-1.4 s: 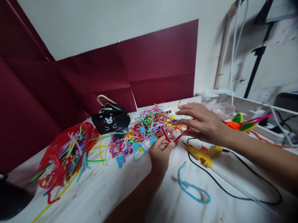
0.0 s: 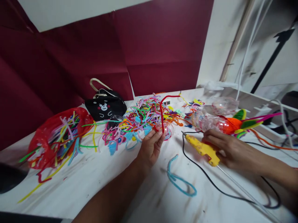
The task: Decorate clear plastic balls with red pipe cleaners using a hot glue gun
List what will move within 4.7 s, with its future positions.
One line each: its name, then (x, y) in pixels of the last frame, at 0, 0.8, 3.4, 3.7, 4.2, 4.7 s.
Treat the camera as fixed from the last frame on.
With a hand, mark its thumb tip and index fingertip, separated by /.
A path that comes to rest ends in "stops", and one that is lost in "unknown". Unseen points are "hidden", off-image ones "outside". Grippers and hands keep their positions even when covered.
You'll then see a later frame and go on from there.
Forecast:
clear plastic half-ball with red pipe cleaner: (160, 127) (168, 133) (170, 119) stops
yellow hot glue gun: hidden (199, 160) hidden (197, 144) stops
left hand: (162, 132)/(159, 129) (172, 136)/(167, 135) (172, 123)/(169, 122) stops

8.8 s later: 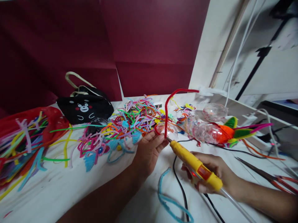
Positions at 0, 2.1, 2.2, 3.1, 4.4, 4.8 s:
yellow hot glue gun: (196, 166) (199, 164) (199, 164) (197, 164) (191, 170) (192, 164)
right hand: (197, 196)/(193, 179) (201, 190)/(186, 174) (201, 191)/(187, 175) (200, 193)/(190, 176) (187, 186)/(186, 172) (189, 176)/(188, 162)

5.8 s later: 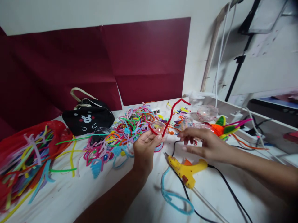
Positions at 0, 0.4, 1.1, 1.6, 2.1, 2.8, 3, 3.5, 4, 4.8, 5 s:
clear plastic half-ball with red pipe cleaner: (159, 128) (162, 130) (163, 130) (162, 130) (159, 122) (161, 110) (161, 111) (162, 113) (163, 115) (165, 117) (166, 117)
left hand: (164, 135)/(158, 132) (168, 138)/(162, 132) (169, 139)/(163, 133) (169, 139)/(161, 133) (169, 128)/(159, 123) (171, 117)/(162, 110) (171, 117)/(162, 111) (172, 118)/(163, 112) (174, 120)/(165, 115) (173, 123)/(166, 116) (174, 123)/(166, 116)
right hand: (181, 149)/(178, 142) (165, 136)/(176, 136) (168, 134)/(176, 137) (167, 133)/(172, 136) (163, 125)/(165, 124) (165, 113)/(167, 113) (165, 113)/(167, 113) (167, 115)/(168, 115) (170, 117)/(169, 118) (172, 118)/(171, 118) (173, 117)/(172, 119)

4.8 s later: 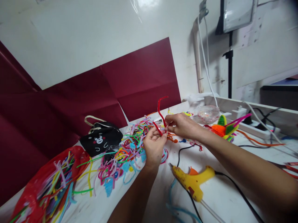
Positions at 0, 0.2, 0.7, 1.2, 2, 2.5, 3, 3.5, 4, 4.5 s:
clear plastic half-ball with red pipe cleaner: (161, 128) (161, 128) (161, 129) (160, 128) (158, 128) (156, 126) stops
left hand: (168, 133)/(161, 127) (169, 133)/(162, 127) (168, 134)/(161, 126) (168, 134)/(161, 129) (167, 134)/(158, 128) (159, 128)/(158, 128) (158, 128)/(157, 129) (161, 128)/(158, 129) (162, 129)/(158, 132) (163, 129)/(158, 132)

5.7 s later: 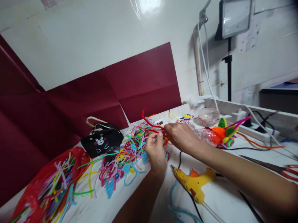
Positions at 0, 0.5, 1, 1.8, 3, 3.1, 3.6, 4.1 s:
clear plastic half-ball with red pipe cleaner: (156, 129) (156, 130) (156, 131) (155, 130) (155, 130) (156, 130) (155, 129) (147, 126)
left hand: (162, 131)/(159, 135) (159, 129)/(155, 134) (153, 127)/(151, 132) (152, 127)/(151, 131) (153, 128)/(152, 132) (154, 127)/(153, 132) (160, 129)/(154, 133) (150, 126)/(146, 128)
right hand: (168, 131)/(167, 132) (166, 128)/(166, 130) (162, 130)/(163, 130) (160, 134)/(163, 132) (156, 133)/(164, 131) (156, 133)/(164, 131) (156, 131)/(164, 130) (163, 131)/(169, 132)

